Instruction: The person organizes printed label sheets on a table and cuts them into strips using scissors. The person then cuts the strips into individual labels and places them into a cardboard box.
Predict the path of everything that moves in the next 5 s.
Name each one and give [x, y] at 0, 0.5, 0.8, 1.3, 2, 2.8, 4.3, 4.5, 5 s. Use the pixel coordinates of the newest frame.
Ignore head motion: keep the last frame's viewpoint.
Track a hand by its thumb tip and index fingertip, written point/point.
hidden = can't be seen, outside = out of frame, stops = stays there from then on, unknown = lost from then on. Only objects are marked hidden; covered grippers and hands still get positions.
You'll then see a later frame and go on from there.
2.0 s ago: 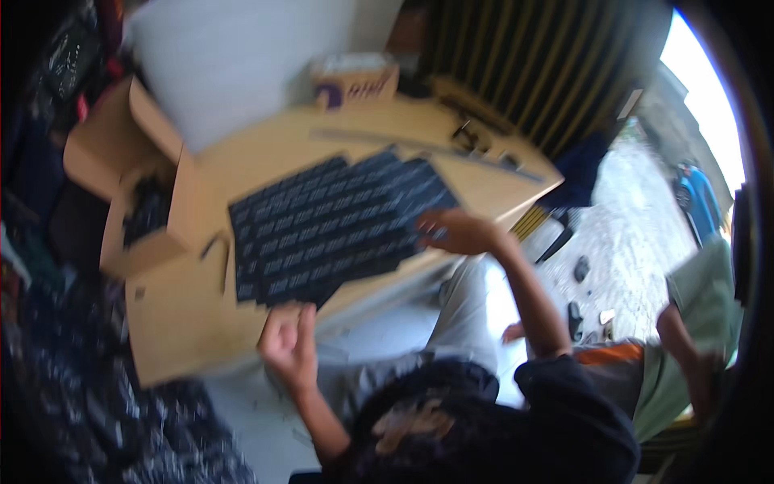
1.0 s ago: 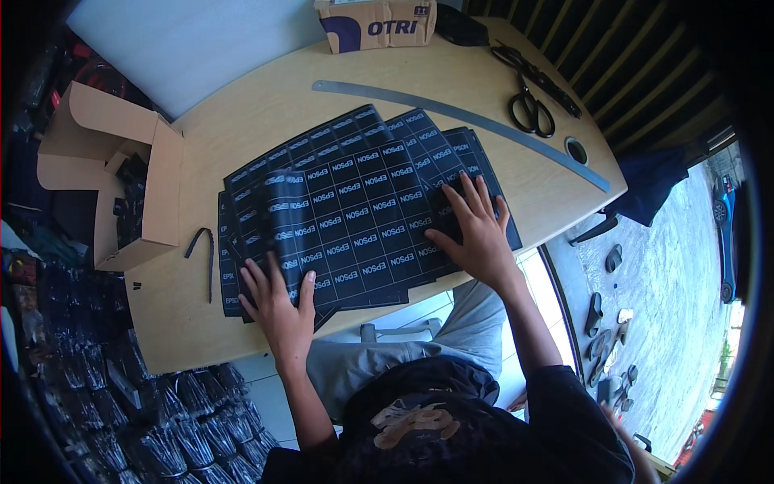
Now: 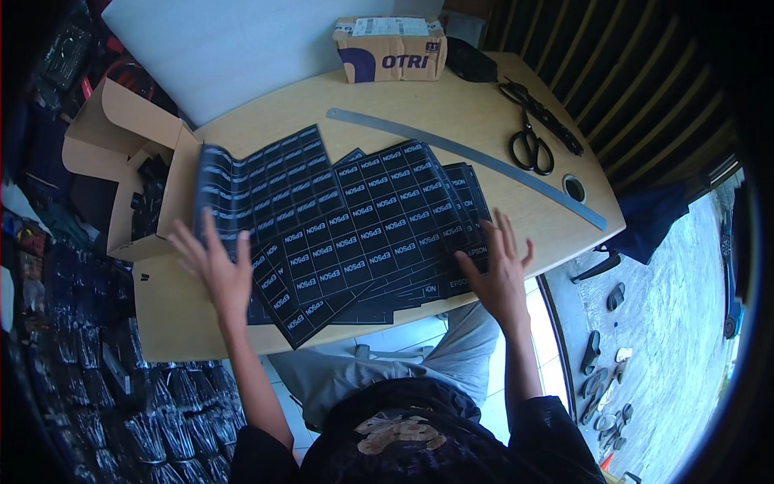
black EPSON label sheet: [264, 190] [277, 189] [277, 189] [277, 189] [277, 189] [325, 167] [310, 109] [312, 114] [270, 140]
black EPSON label sheet: [387, 218] [436, 224] [499, 164] [524, 180] [511, 148] stops
black EPSON label sheet: [302, 281] [310, 269] [343, 260] [383, 251] [369, 257] [354, 263] [389, 211] [392, 204] [393, 200]
left hand: [241, 234]/[206, 210] [325, 316]/[301, 279] [299, 315]/[301, 290] [364, 325]/[353, 282] unknown
right hand: [462, 253]/[484, 225] [481, 248]/[499, 223] [500, 208]/[521, 187] [450, 254]/[464, 218] [500, 179]/[508, 164] [382, 190]/[386, 166] [465, 235]/[466, 210] stops

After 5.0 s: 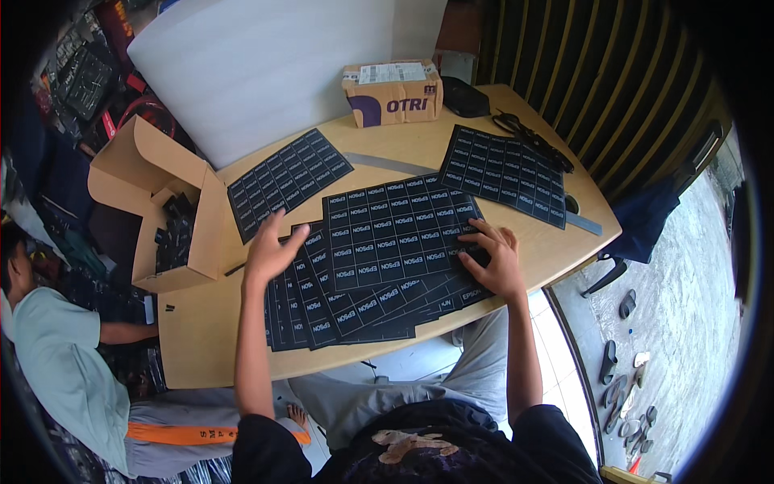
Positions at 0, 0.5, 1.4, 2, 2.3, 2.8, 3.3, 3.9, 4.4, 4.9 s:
black EPSON label sheet: [504, 173] [504, 173] [504, 173] [504, 173] [504, 173] [504, 173] [504, 173] [446, 199] [365, 282] [365, 282]
black EPSON label sheet: [399, 236] [363, 269] [355, 266] [355, 266] [355, 266] [355, 266] [355, 266] [355, 266] hidden hidden
thin black scrap strip: [235, 269] [235, 269] [236, 344] [241, 338] [273, 363] hidden hidden hidden hidden hidden
left hand: [305, 230]/[280, 209] [327, 305]/[289, 286] [245, 341]/[244, 336] [233, 349]/[229, 354] [255, 373]/[252, 377] [341, 354]/[336, 328] [387, 307]/[365, 268] [377, 290]/[347, 257] [271, 220]/[245, 204] [302, 182]/[291, 176]
right hand: [464, 256]/[464, 240] [436, 301]/[435, 284] [457, 276]/[459, 245] [441, 286]/[447, 255] [442, 277]/[450, 247] [445, 283]/[453, 258] [484, 237]/[494, 220] [457, 234]/[457, 225] [483, 187]/[499, 171] [506, 176]/[520, 176]

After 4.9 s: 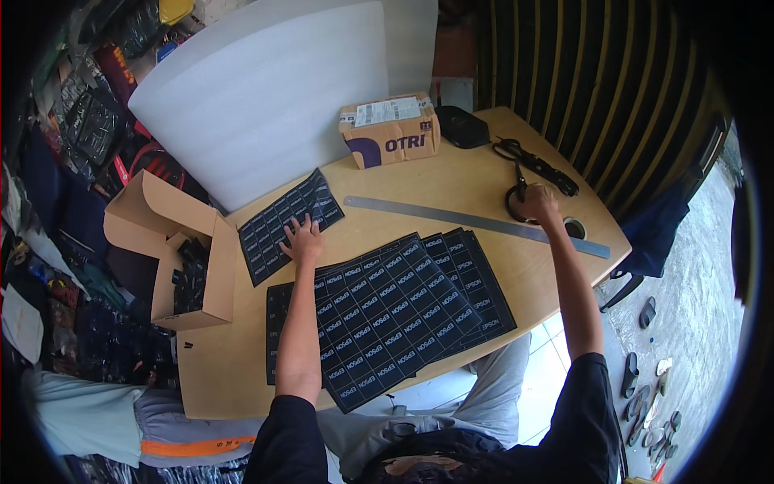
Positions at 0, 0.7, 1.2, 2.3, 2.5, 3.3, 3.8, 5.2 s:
black EPSON label sheet: [288, 225] [331, 315] [340, 319] [314, 351] [314, 351] [314, 351] [343, 324] [332, 329]
black scissors with large loop handles: [521, 194] [507, 210] [504, 200] [382, 336] [391, 335] [511, 192] stops
left hand: [315, 222]/[304, 215] [353, 334]/[344, 317] [388, 355]/[363, 329] [339, 303]/[335, 277] [268, 339]/[295, 280] [270, 361]/[326, 281] [411, 331]/[387, 295] [387, 315]/[381, 305]
right hand: [514, 203]/[530, 200] [494, 222]/[522, 203] [500, 216]/[516, 194] [392, 343]/[411, 296] [406, 340]/[426, 300] [507, 198]/[525, 184] [513, 196]/[523, 185] [558, 182]/[560, 171]

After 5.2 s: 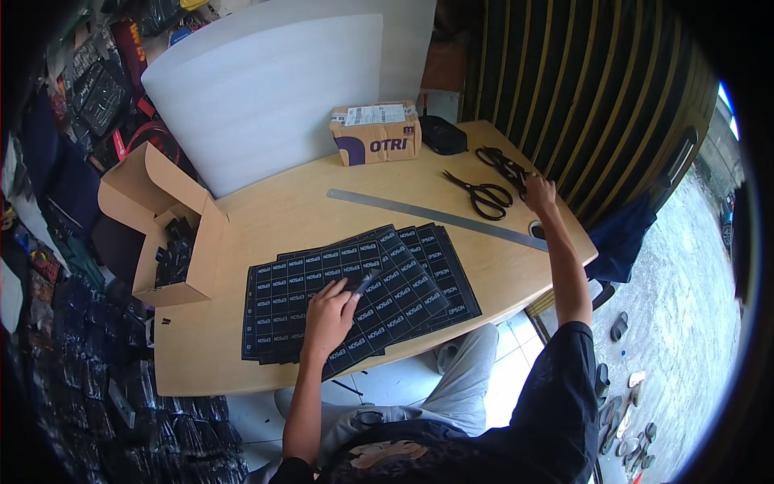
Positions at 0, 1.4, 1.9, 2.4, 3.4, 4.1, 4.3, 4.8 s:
black EPSON label sheet: [305, 309] [335, 334] stops
long black tailor scissors: [514, 177] [459, 398] [472, 417] [467, 402] [440, 417] [411, 401] [409, 399] [407, 395]
left hand: [358, 298]/[353, 289] [367, 376]/[380, 380] [379, 366]/[397, 372] [363, 359]/[384, 365] [393, 366]/[395, 369] [392, 368]/[389, 364] stops
right hand: [528, 190]/[531, 181] [482, 462]/[448, 427] [456, 454]/[470, 447] [507, 430]/[447, 441] [455, 466]/[456, 460] [423, 446]/[412, 433] [423, 440]/[407, 430] [422, 436]/[408, 425]

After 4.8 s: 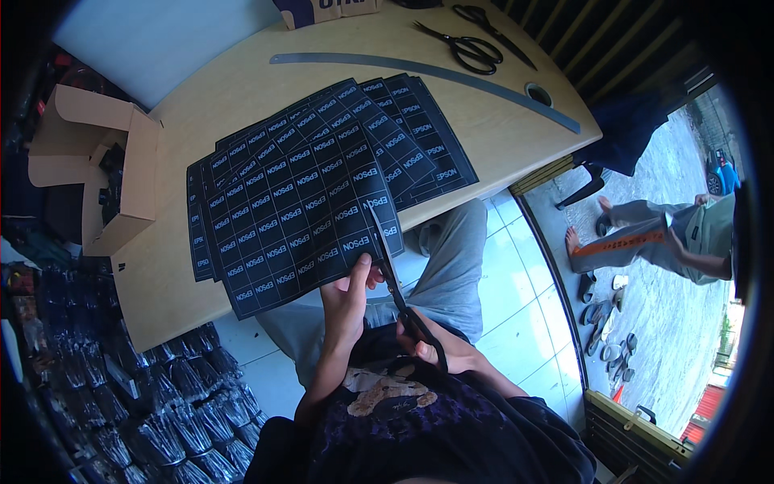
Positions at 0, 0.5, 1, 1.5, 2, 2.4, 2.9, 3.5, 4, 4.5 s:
right hand: [421, 349]/[401, 329] [418, 346]/[398, 326] [414, 345]/[397, 324] [414, 344]/[396, 325] [411, 341]/[398, 328] [406, 338]/[399, 331] [403, 337]/[400, 334] [397, 337]/[401, 337] [396, 334]/[401, 339] [395, 329]/[400, 339]

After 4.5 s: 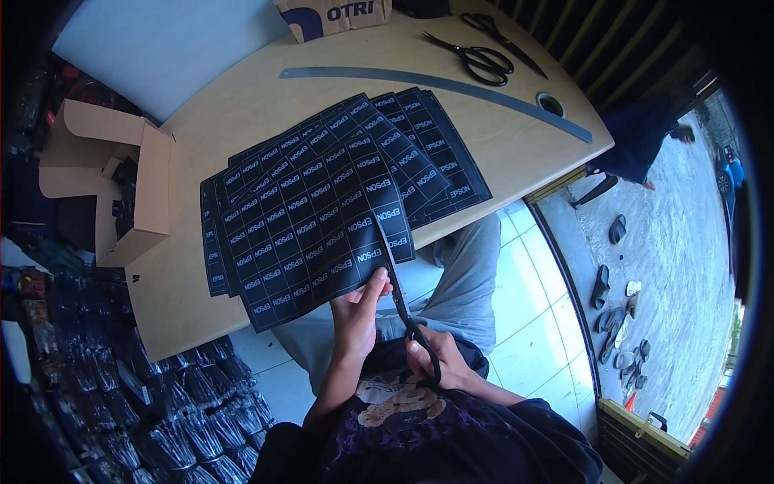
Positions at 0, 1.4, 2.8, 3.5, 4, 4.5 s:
black EPSON label sheet: [314, 237] [318, 252] [314, 258] [313, 257] [317, 267] [318, 266]
long black tailor scissors: [402, 309] [400, 301] [392, 285] [390, 281] [393, 267] [392, 265]
left hand: [381, 273]/[374, 264] [376, 292]/[377, 287] [377, 298]/[375, 292] [375, 297]/[373, 290] [382, 310]/[375, 301] [381, 313]/[373, 297]
right hand: [409, 343]/[414, 353] [409, 348]/[402, 336] [400, 323]/[385, 323] [397, 318]/[390, 326] [401, 309]/[386, 298] [396, 300]/[383, 293]

